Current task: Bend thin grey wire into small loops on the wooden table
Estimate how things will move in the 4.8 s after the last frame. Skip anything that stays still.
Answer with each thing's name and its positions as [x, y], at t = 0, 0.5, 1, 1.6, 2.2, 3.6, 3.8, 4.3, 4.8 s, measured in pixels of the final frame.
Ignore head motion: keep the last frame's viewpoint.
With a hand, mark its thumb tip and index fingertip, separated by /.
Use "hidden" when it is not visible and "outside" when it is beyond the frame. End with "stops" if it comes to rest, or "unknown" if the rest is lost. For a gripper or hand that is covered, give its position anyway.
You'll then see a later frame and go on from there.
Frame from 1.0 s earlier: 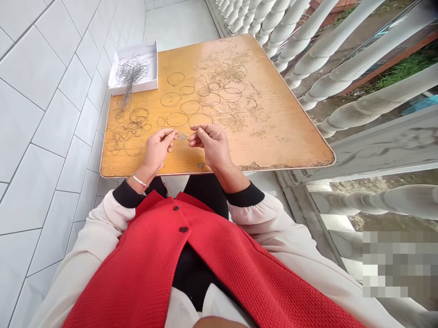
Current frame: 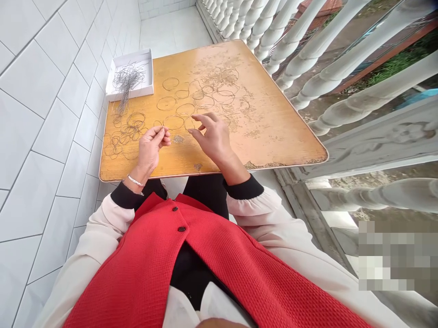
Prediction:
left hand: [163, 129]/[166, 130] [164, 130]/[167, 131] [167, 129]/[170, 127] [166, 125]/[168, 126] [168, 124]/[170, 125] [175, 125]/[175, 128] [173, 125]/[173, 127] [178, 124]/[179, 130] [178, 127]/[180, 131]
right hand: [190, 129]/[189, 123] [188, 120]/[190, 124] [189, 113]/[188, 122] [193, 116]/[190, 128] [192, 121]/[187, 128] [179, 134]/[181, 138] [178, 135]/[178, 138] [184, 129]/[181, 133] [184, 126]/[182, 132]

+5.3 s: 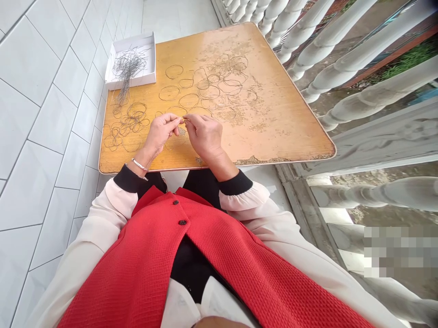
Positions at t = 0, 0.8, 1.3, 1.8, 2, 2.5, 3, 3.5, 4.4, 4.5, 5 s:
thin grey wire: [183, 121] [181, 123] [180, 123] [185, 127] [185, 129] [184, 128] [184, 130] [184, 129] [172, 121] stops
left hand: [180, 120]/[181, 125] [182, 110]/[178, 120] [172, 115]/[171, 113] [182, 128]/[181, 133] [180, 129]/[180, 134] [179, 130]/[178, 136] [178, 133]/[181, 133] [180, 131]/[181, 135] [156, 112]/[159, 119] [157, 111]/[158, 115] [165, 118]/[166, 126]
right hand: [186, 119]/[181, 123] [179, 120]/[182, 127] [187, 116]/[190, 122] [185, 120]/[185, 125] [187, 123]/[185, 126] [184, 123]/[185, 126] [183, 123]/[187, 127] [183, 119]/[186, 126] [188, 117]/[193, 122] [186, 117]/[191, 122] [189, 118]/[190, 117]

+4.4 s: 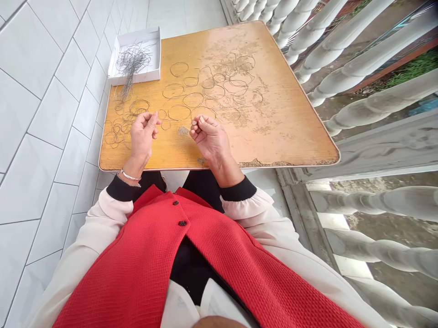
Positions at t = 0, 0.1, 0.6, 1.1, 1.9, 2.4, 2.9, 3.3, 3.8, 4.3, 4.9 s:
thin grey wire: [176, 119] [177, 120] [179, 121] [181, 124] [184, 126] [184, 127] [184, 126] [182, 130] [185, 128] [186, 127] [185, 123]
left hand: [160, 110]/[162, 117] [161, 108]/[162, 112] [168, 116]/[169, 124] [176, 122]/[177, 127] [180, 125]/[180, 132] [179, 125]/[178, 132] [180, 128]/[182, 135] [173, 125]/[174, 132] [188, 122]/[182, 136] [185, 120]/[179, 135] [177, 112]/[179, 127]
right hand: [192, 115]/[197, 121] [190, 116]/[194, 121] [193, 116]/[194, 115] [183, 120]/[183, 126] [188, 116]/[186, 123] [192, 112]/[188, 118] [183, 118]/[183, 127] [184, 122]/[185, 127] [184, 126]/[184, 130] [190, 115]/[190, 128] [195, 112]/[191, 126]

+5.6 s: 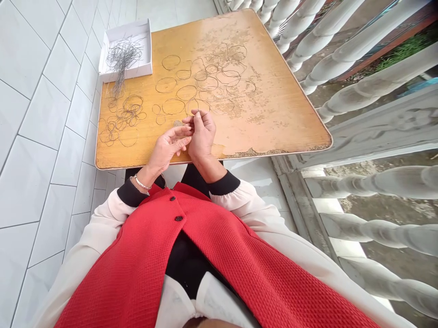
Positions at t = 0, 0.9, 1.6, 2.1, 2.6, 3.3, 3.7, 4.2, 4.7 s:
thin grey wire: [191, 123] [178, 121] [180, 120] [178, 120] [179, 120] [179, 123] [177, 120] [181, 123] [180, 119]
left hand: [192, 138]/[191, 131] [173, 121]/[172, 127] [178, 119]/[174, 126] [172, 122]/[175, 126] [177, 121]/[173, 126] [180, 120]/[173, 127] [174, 119]/[168, 119] [174, 122]/[173, 120] [174, 120]/[176, 123]
right hand: [198, 109]/[191, 113] [180, 117]/[177, 127] [184, 111]/[178, 122] [181, 115]/[176, 123] [184, 116]/[178, 124] [183, 119]/[176, 125] [185, 114]/[179, 123] [185, 117]/[180, 121] [182, 118]/[176, 123]

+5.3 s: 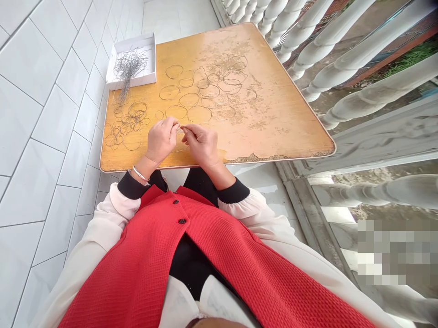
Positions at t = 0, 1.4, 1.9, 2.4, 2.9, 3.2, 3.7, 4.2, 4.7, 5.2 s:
left hand: [175, 124]/[177, 129] [168, 122]/[170, 116] [166, 119]/[173, 122] [170, 125]/[175, 126] [175, 120]/[177, 126] [176, 120]/[176, 127] [175, 120]/[176, 127] [164, 117]/[168, 123] [180, 123]/[179, 131] [184, 126]/[179, 132]
right hand: [182, 127]/[177, 131] [186, 121]/[183, 124] [178, 125]/[176, 124] [183, 125]/[177, 127] [179, 124]/[177, 127] [180, 125]/[179, 129] [179, 123]/[180, 130] [207, 110]/[192, 125] [187, 129]/[183, 131] [185, 129]/[180, 133]

